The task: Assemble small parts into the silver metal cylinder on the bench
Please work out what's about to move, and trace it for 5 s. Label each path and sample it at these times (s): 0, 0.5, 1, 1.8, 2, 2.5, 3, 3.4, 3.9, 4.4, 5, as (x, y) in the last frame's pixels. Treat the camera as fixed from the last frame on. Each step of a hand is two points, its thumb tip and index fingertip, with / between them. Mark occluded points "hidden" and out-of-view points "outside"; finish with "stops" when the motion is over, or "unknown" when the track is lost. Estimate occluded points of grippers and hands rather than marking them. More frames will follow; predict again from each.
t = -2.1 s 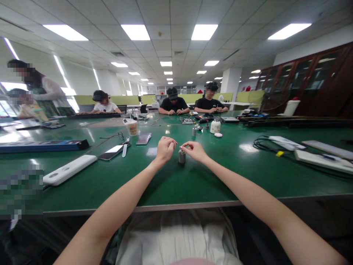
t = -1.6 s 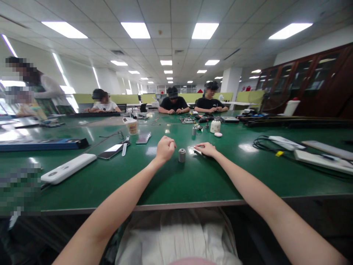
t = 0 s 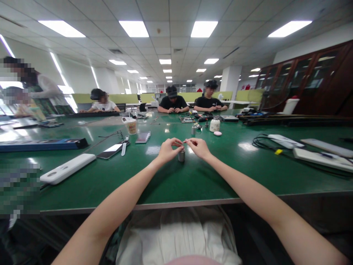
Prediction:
left hand: (184, 148)/(183, 145) (172, 153)/(172, 148) (180, 143)/(179, 141) (176, 140)/(179, 138) (174, 139)/(179, 139) (174, 141)/(179, 142) (175, 141)/(180, 143) (175, 142)/(180, 144) (184, 147)/(183, 140) (173, 145)/(172, 139) (175, 146)/(174, 143)
right hand: (186, 140)/(184, 143) (188, 140)/(186, 141) (189, 139)/(190, 141) (181, 148)/(181, 148) (182, 143)/(182, 144) (191, 146)/(193, 147) (188, 144)/(189, 144) (182, 145)/(182, 145) (189, 138)/(187, 137) (189, 141)/(187, 140) (189, 142)/(187, 141)

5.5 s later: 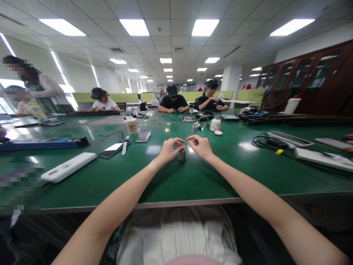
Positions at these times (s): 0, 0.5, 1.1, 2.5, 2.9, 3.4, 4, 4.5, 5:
left hand: (185, 147)/(185, 143) (173, 137)/(177, 135) (172, 137)/(175, 137) (183, 146)/(182, 140) (179, 142)/(177, 137) (172, 145)/(172, 142) (183, 146)/(184, 142) (179, 145)/(183, 139) (178, 143)/(182, 139)
right hand: (189, 142)/(187, 141) (181, 147)/(182, 147) (192, 147)/(194, 149) (188, 142)/(187, 140) (188, 144)/(185, 143) (188, 145)/(185, 143) (188, 145)/(185, 143) (184, 147)/(183, 147) (189, 144)/(190, 145)

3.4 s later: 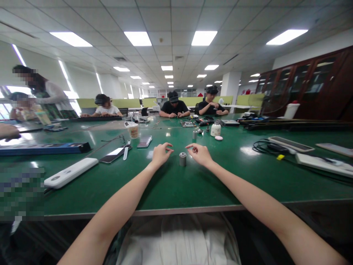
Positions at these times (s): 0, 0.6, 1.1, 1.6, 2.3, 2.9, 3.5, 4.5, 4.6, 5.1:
left hand: (172, 151)/(173, 147) (183, 151)/(184, 148) (180, 150)/(184, 145) (178, 148)/(182, 145) (178, 149)/(181, 146) (178, 151)/(182, 147) (179, 151)/(182, 148) (166, 155)/(165, 153) (166, 154)/(165, 152) (183, 151)/(181, 146)
right hand: (189, 150)/(186, 148) (189, 151)/(186, 149) (184, 152)/(183, 152) (190, 150)/(191, 150) (187, 149)/(186, 149) (182, 153)/(181, 153) (182, 152)/(181, 153) (188, 148)/(186, 148) (189, 149)/(186, 148) (180, 164)/(182, 161)

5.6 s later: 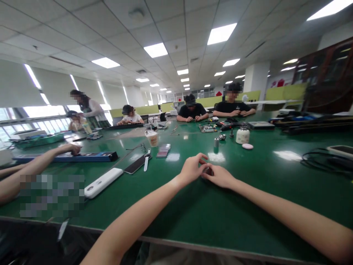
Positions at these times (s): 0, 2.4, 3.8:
silver metal cylinder: (209, 172) (198, 153) (198, 158)
left hand: (207, 166)/(209, 161) (196, 152)/(196, 152) (167, 133)/(152, 131)
right hand: (202, 175)/(205, 173) (199, 167)/(199, 165) (197, 167)/(197, 163)

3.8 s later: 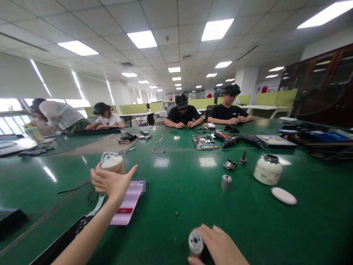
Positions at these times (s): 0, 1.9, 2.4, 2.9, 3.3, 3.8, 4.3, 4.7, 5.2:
silver metal cylinder: (195, 246) hidden (196, 247) (194, 247) (200, 239) (200, 229) (202, 231) (200, 229) (200, 229)
right hand: (193, 262)/(193, 245) (191, 259)/(193, 244) (194, 260)/(194, 247) (194, 261)/(194, 247) (197, 246)/(200, 238) (194, 247)/(198, 230) (197, 243)/(198, 232) (208, 224)/(202, 213) (200, 219)/(199, 219)

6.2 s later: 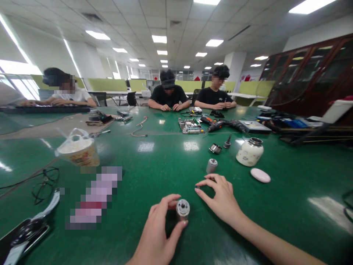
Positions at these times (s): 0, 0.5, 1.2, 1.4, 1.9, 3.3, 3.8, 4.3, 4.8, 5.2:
left hand: (179, 219)/(179, 199) (183, 217)/(182, 197) (180, 219)/(177, 193) (181, 223)/(186, 203) (181, 224)/(194, 205) (169, 192)/(172, 187) (183, 205)/(191, 201) (183, 213)/(196, 200) (187, 214)/(189, 194) (188, 216)/(187, 195)
right hand: (198, 188)/(198, 186) (188, 202)/(183, 202) (190, 205)/(179, 198) (196, 200)/(186, 186) (194, 202)/(184, 198) (192, 200)/(183, 198) (190, 203)/(182, 201) (195, 198)/(188, 194) (186, 203)/(184, 204) (201, 177)/(200, 178)

